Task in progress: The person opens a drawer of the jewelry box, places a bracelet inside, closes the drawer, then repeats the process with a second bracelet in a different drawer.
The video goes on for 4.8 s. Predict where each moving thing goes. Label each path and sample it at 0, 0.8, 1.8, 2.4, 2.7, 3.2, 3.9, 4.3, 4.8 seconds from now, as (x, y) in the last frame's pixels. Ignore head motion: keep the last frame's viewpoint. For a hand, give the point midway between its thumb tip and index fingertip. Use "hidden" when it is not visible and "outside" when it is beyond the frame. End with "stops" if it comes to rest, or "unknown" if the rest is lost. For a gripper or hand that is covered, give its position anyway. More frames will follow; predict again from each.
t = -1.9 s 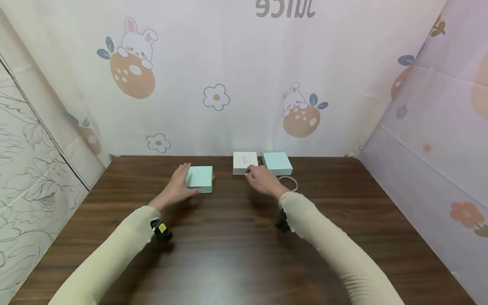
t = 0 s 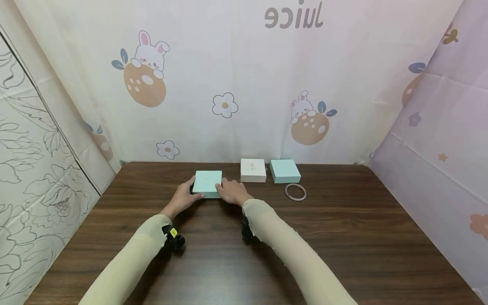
mint green drawer jewelry box: (207, 184) (231, 192) (245, 212) stops
left hand: (205, 186) (228, 193) (242, 213) (242, 213) (242, 213) (246, 208) (250, 209) stops
right hand: (226, 184) (250, 197) (265, 217) (265, 218) (266, 218) (269, 212) stops

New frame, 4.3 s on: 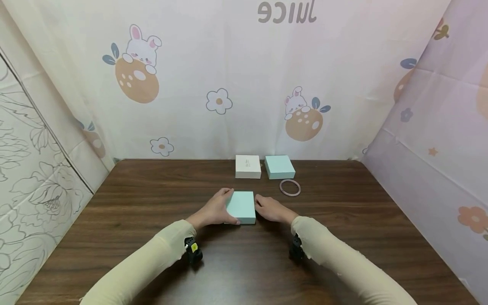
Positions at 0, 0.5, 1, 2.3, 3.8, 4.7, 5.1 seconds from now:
right hand: (263, 206) (263, 207) (264, 207) (267, 207) (276, 208) (279, 208) (280, 208)

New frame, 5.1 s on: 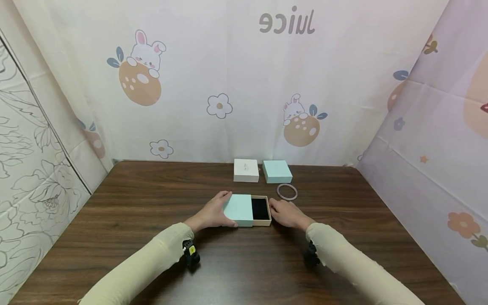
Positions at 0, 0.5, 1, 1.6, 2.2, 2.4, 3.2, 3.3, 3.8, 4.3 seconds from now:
right hand: (278, 211) (279, 211) (281, 211) (282, 211) (284, 212) (287, 211) (304, 195) (305, 193) (306, 188) (304, 194)

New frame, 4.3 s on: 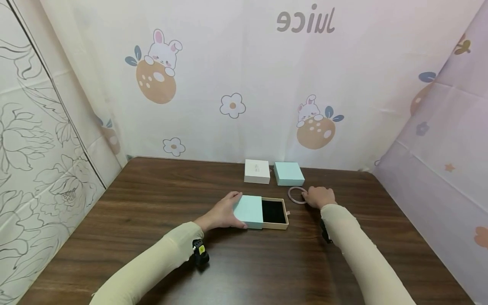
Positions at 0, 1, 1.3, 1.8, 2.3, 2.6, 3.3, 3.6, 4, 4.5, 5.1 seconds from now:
pale pink bangle bracelet: (298, 196) (298, 196) (298, 196) (295, 197) (295, 199) (295, 200) (290, 204) (286, 205) (284, 207) (281, 209) (276, 209)
right hand: (316, 198) (319, 199) (318, 201) (315, 200) (314, 201) (316, 202) (310, 205) (307, 206) (304, 207) (301, 209) (296, 209)

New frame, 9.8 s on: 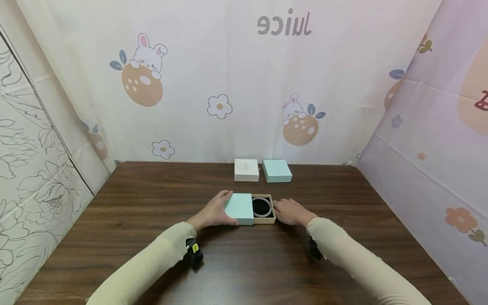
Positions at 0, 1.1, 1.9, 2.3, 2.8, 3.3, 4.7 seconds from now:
right hand: (281, 210) (281, 211) (279, 211) (277, 211) (276, 211) (273, 211) (268, 212)

